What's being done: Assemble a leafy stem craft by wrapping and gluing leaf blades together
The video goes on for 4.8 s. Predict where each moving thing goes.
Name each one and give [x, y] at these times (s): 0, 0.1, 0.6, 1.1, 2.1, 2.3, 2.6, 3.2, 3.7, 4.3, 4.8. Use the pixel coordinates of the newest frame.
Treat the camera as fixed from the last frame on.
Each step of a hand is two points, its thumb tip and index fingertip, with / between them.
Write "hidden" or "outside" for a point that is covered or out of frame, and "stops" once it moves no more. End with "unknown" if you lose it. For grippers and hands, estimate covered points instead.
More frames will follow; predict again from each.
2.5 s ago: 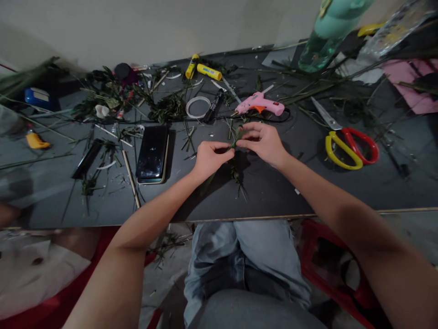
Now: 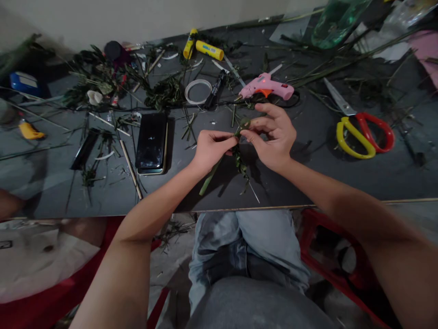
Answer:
left hand: [239, 137]/[239, 141] [237, 137]/[239, 139] [241, 139]/[242, 141] [240, 138]/[242, 138] [237, 133]/[239, 137] [236, 132]/[237, 135] [236, 130]/[236, 133] [240, 134]/[242, 137] [242, 134]/[241, 137] [240, 126]/[241, 128] [242, 130]/[242, 129]
right hand: [237, 132]/[246, 108] [239, 129]/[243, 113] [242, 130]/[238, 125] [241, 125]/[238, 117] [237, 132]/[244, 104] [237, 133]/[248, 105] [238, 124]/[253, 100] [238, 120]/[245, 111] [237, 124]/[239, 120] [238, 126]/[238, 121] [246, 125]/[247, 124]

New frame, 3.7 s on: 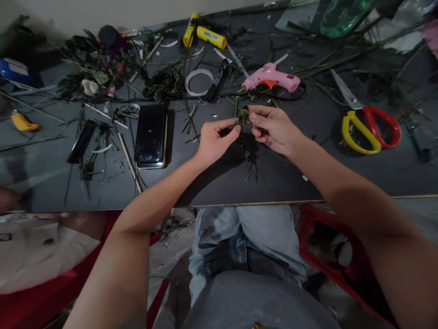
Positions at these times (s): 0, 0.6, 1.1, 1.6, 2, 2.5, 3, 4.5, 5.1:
left hand: [244, 127]/[244, 130] [243, 118]/[244, 121] [245, 123]/[245, 122] [248, 129]/[248, 124] [244, 126]/[246, 124] [236, 119]/[239, 116] [245, 127]/[246, 122] [243, 124]/[244, 118] [240, 120]/[239, 120]
right hand: [240, 116]/[242, 113] [240, 119]/[241, 114] [249, 117]/[251, 117] [247, 118]/[249, 126] [248, 117]/[247, 127] [239, 125]/[249, 135] [236, 123]/[243, 121] [236, 130]/[246, 131] [236, 133]/[245, 134]

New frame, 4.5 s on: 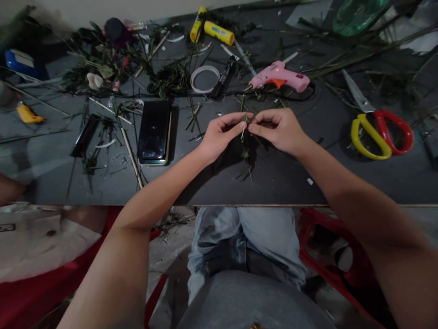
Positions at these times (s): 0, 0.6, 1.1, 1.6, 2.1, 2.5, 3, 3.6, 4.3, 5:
green leafy stem craft: [246, 138] [246, 141] [252, 139] [254, 133] [254, 136] [251, 142] [261, 146] [260, 163] [260, 170] [246, 139]
left hand: [249, 123]/[250, 118] [246, 119]/[245, 119] [242, 115]/[250, 115] [252, 135]/[251, 114] [252, 127]/[250, 121] [254, 132]/[256, 122] [257, 132]/[255, 134] [266, 156]/[261, 157] [268, 162]/[267, 164] [243, 114]/[240, 121]
right hand: [242, 130]/[251, 131] [242, 133]/[250, 134] [246, 129]/[252, 128] [250, 119]/[254, 121] [255, 116]/[253, 119] [254, 121]/[252, 122] [248, 123]/[251, 130] [244, 131]/[257, 141] [244, 136]/[261, 144] [243, 138]/[243, 130]

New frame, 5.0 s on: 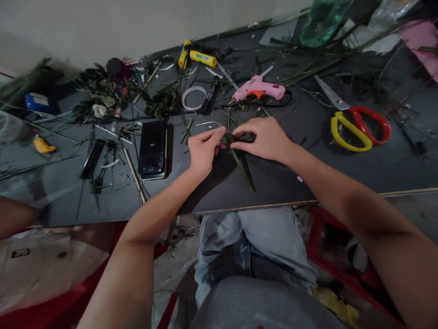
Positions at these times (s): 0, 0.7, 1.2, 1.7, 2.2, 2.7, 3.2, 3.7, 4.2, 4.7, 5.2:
green leafy stem craft: [234, 146] [235, 141] [232, 152] [237, 150] [233, 148] [234, 154] [236, 157] [237, 154] [228, 143] stops
left hand: [227, 125]/[227, 131] [226, 123]/[229, 133] [243, 141]/[234, 151] [238, 136]/[233, 149] [237, 134]/[232, 134] [242, 142]/[240, 140] [246, 149]/[246, 149] [250, 148]/[242, 143] [234, 133]/[233, 127] [235, 133]/[233, 127] [230, 129]/[230, 126]
right hand: [232, 146]/[231, 139] [227, 131]/[233, 135] [228, 134]/[234, 137] [229, 140]/[236, 136] [230, 134]/[231, 124] [237, 112]/[236, 115] [239, 120]/[234, 123] [242, 125]/[229, 121] [230, 129]/[235, 124] [227, 139]/[236, 139] [230, 138]/[234, 131]

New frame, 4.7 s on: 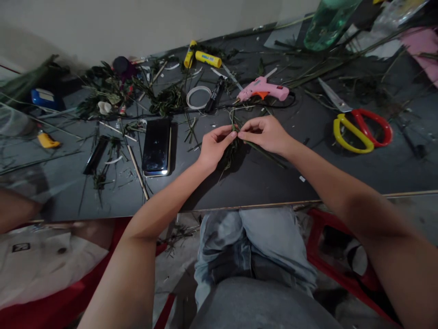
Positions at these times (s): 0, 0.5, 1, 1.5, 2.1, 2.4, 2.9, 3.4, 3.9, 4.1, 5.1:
left hand: [239, 132]/[237, 127] [235, 128]/[234, 125] [232, 126]/[228, 127] [243, 141]/[241, 132] [236, 127]/[234, 120] [239, 134]/[236, 127] [241, 138]/[237, 130] [237, 136]/[235, 130] [233, 134]/[233, 127] [232, 135]/[233, 128] [237, 138]/[236, 129]
right hand: [231, 138]/[239, 138] [235, 137]/[238, 130] [235, 135]/[230, 135] [241, 132]/[235, 132] [233, 127]/[243, 132] [235, 131]/[240, 131] [235, 132]/[243, 133] [235, 127]/[241, 129] [231, 129]/[238, 134] [232, 128]/[242, 136] [235, 132]/[238, 131]

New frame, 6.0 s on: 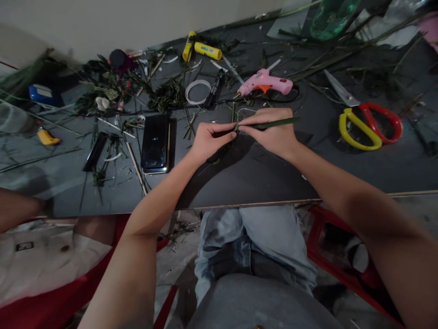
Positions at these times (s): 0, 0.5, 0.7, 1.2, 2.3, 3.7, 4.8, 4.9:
left hand: [236, 136]/[237, 124] [234, 130]/[236, 127] [235, 137]/[234, 129] [236, 134]/[235, 128] [236, 137]/[237, 129] [234, 124]/[234, 120] [240, 125]/[240, 122] [241, 130]/[241, 125]
right hand: [236, 129]/[238, 125] [237, 130]/[237, 127] [236, 133]/[237, 128] [236, 132]/[236, 130] [236, 129]/[240, 120] [254, 103]/[255, 105] [250, 108]/[249, 108] [248, 112]/[245, 108]

